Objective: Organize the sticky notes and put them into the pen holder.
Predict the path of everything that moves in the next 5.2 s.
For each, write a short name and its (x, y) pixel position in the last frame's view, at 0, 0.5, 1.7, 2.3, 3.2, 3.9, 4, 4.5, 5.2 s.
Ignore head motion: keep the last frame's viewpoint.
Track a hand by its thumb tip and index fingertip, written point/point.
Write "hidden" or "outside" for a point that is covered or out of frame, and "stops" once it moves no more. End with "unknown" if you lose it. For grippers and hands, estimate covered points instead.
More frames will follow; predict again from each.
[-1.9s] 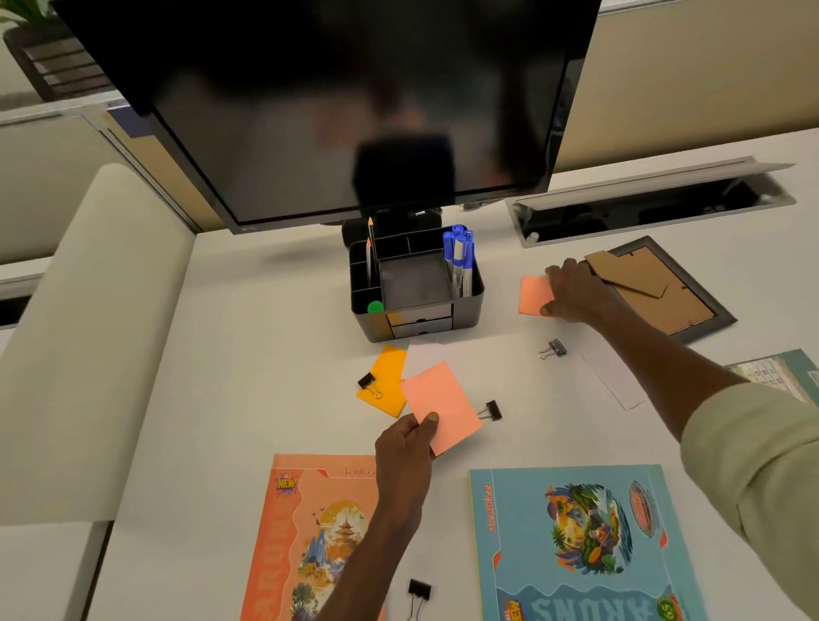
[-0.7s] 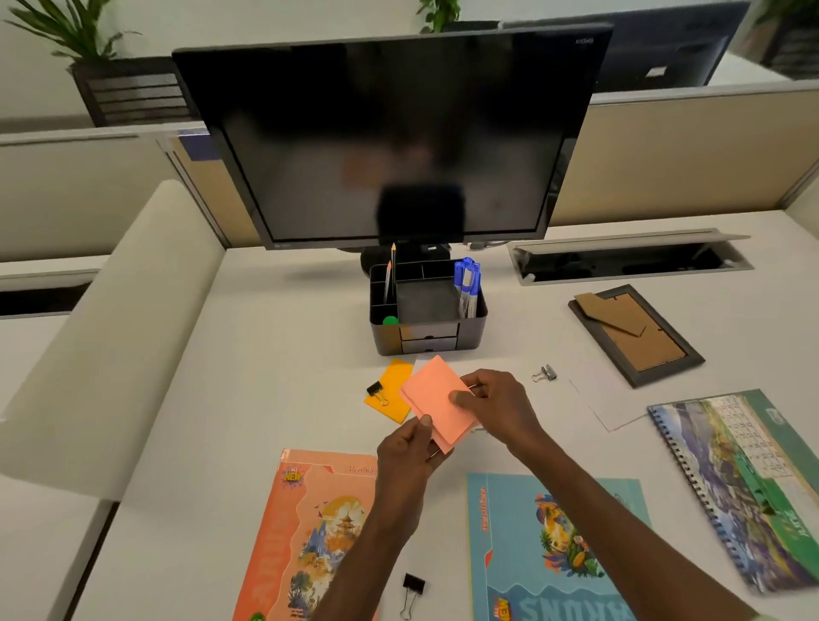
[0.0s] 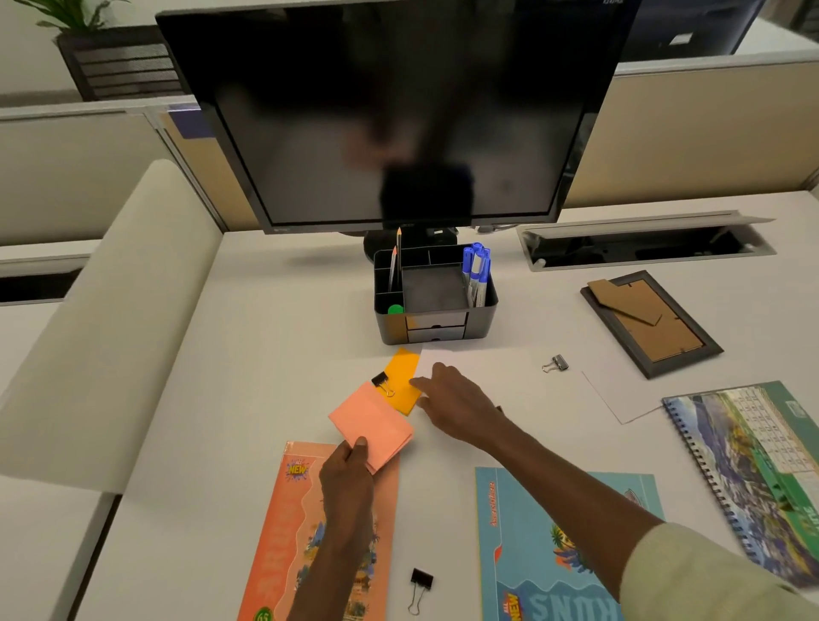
pink sticky note pad: (371, 426) (359, 427) (353, 424) (356, 414) (416, 395) (431, 409) stops
pink sticky note pad: (371, 424) (359, 424) (353, 422) (356, 413) (417, 395) (431, 410) stops
orange sticky note pad: (401, 380) (395, 405) (394, 381) (400, 373) (423, 394) (432, 417) stops
left hand: (361, 440)/(375, 449) (351, 442)/(364, 449) (345, 437)/(359, 442) (350, 422)/(365, 427) (402, 408)/(402, 400) (402, 420)/(407, 401) (401, 422)/(407, 402) (403, 418)/(413, 405) (405, 426)/(415, 418)
right hand: (419, 397)/(413, 379) (410, 413)/(409, 412) (396, 358)/(398, 356) (399, 333)/(396, 330) (431, 385)/(432, 376) (436, 411)/(437, 387) (434, 416)/(438, 388) (442, 410)/(440, 390) (435, 411)/(431, 403)

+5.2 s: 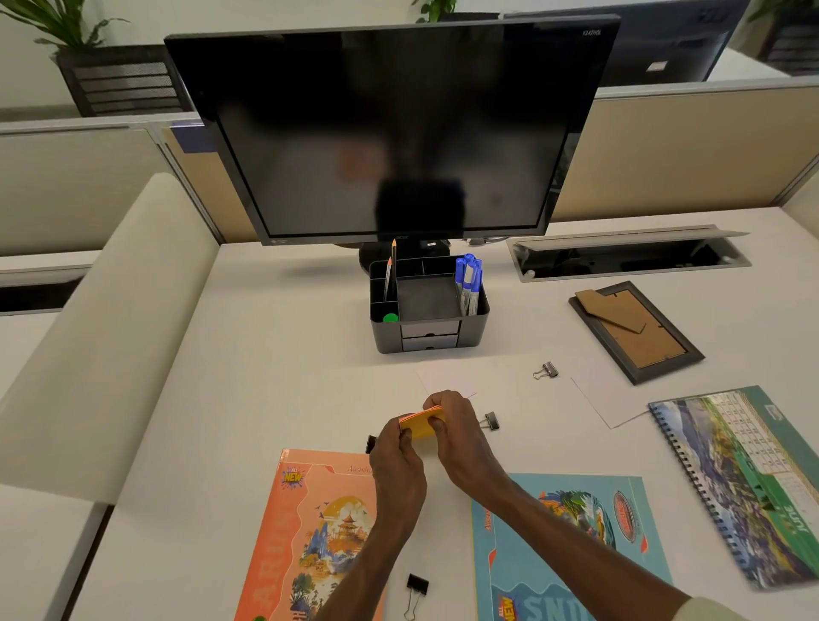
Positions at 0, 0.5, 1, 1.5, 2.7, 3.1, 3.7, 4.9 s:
pink sticky note pad: (421, 417) (419, 423) (425, 311) (420, 228) (389, 272) stops
pink sticky note pad: (421, 419) (419, 425) (425, 312) (420, 228) (389, 272) stops
orange sticky note pad: (422, 424) (421, 428) (427, 315) (421, 229) (395, 272) (403, 267) stops
left hand: (400, 432)/(409, 424) (401, 433)/(406, 419) (373, 404)/(364, 383) (345, 424)/(325, 401) (341, 424)/(328, 403) (341, 425)/(328, 403) (339, 423)/(326, 399) (412, 399)/(417, 395)
right hand: (429, 416)/(426, 409) (431, 419)/(422, 409) (448, 289)/(438, 280) (438, 204)/(434, 199) (401, 269)/(400, 262) (417, 243)/(414, 235) (457, 345)/(456, 353) (437, 385)/(451, 363)

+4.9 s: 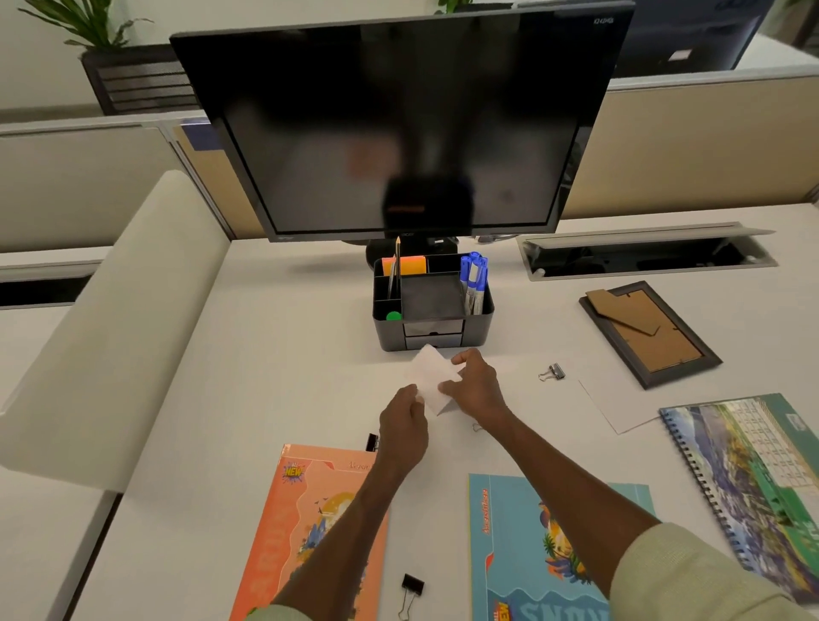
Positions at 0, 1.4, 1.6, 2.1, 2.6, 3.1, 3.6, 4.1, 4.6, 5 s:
white sticky note: (434, 378) (432, 388) (434, 390) (441, 387) (448, 372) (442, 383) (441, 385) (450, 364) (471, 238) (456, 231)
white sticky note: (619, 401) (615, 399) (611, 403) (533, 378) (460, 382) (444, 385) (441, 387) (450, 365) (470, 239) (455, 232)
left hand: (413, 398)/(418, 395) (417, 395)/(419, 397) (420, 398)/(421, 399) (428, 395)/(433, 400) (442, 391)/(442, 382) (421, 388)/(417, 376) (418, 386)/(417, 376) (434, 386)/(415, 366) (444, 400)/(415, 376) (445, 403)/(417, 378)
right hand: (439, 384)/(455, 363) (586, 400)/(636, 386) (587, 404)/(637, 393) (531, 364)/(536, 358) (456, 368)/(474, 347) (440, 383)/(444, 368) (448, 372)/(445, 364) (469, 339)/(466, 336) (506, 216)/(500, 218) (475, 195)/(468, 199)

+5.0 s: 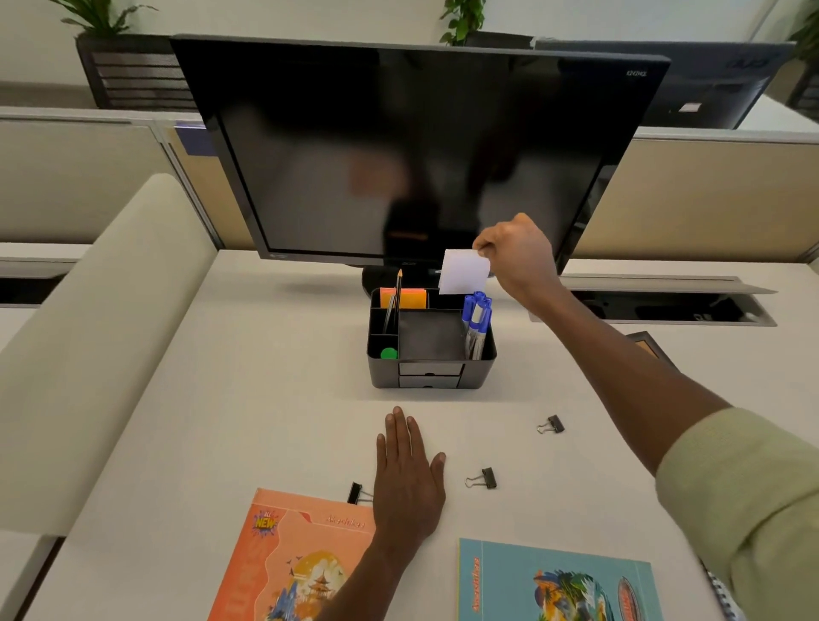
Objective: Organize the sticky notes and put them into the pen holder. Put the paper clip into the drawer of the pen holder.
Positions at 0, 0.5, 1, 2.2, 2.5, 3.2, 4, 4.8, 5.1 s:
white sticky note: (465, 271) (451, 298) stops
white sticky note: (465, 273) (451, 298) stops
translucent pen holder drawer: (430, 369) (430, 369) (430, 369) (430, 369) (430, 369) (431, 369) (432, 388) stops
left hand: (438, 453)/(409, 421) (437, 453)/(408, 421) (437, 452)/(409, 421) (381, 444)/(365, 412) (313, 460)/(305, 433) (304, 469)/(298, 444) stops
right hand: (487, 235)/(479, 238) (465, 285)/(464, 283) (462, 279)/(462, 275) (438, 393)/(433, 386) (428, 394)/(430, 385) (423, 382)/(414, 380) (428, 415)/(418, 410) (474, 475)/(479, 447) (484, 490)/(476, 462)

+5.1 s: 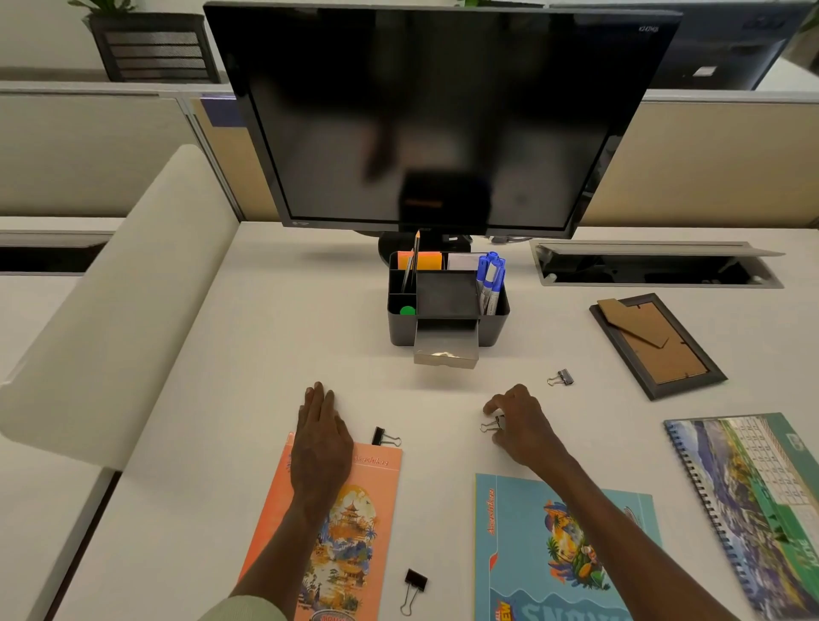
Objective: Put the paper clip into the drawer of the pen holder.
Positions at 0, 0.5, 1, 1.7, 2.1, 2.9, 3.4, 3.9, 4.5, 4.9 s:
black binder clip: (498, 423) (490, 399) (457, 343) (464, 347) stops
black binder clip: (563, 378) (563, 378) (563, 378) (563, 378) (555, 375) (541, 370) (465, 331) (448, 343) (445, 349) (445, 349)
right hand: (498, 435)/(490, 411) (484, 406)/(486, 398) (455, 344)/(458, 339) (486, 333)/(486, 332) (549, 377)/(548, 356) (540, 378)/(542, 377) (459, 330)/(464, 328) (451, 326)/(451, 335) (386, 420)/(370, 408) (382, 423)/(384, 428)

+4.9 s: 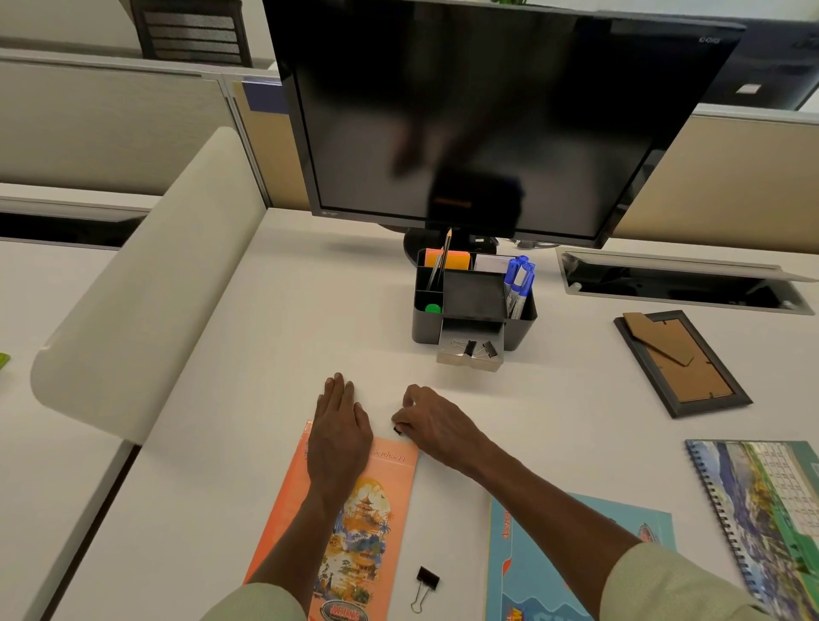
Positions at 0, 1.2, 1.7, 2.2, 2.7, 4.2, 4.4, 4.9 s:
black binder clip: (399, 429) (464, 336) (448, 342) stops
black binder clip: (427, 581) (427, 581) (427, 581) (427, 581) (427, 581) (480, 342) stops
right hand: (401, 419)/(402, 424) (464, 335)/(457, 322) (467, 379)/(460, 379) (455, 476)/(447, 464) (436, 582)/(410, 555) (492, 333)/(496, 310) (491, 336)/(485, 331) (463, 380)/(463, 364)

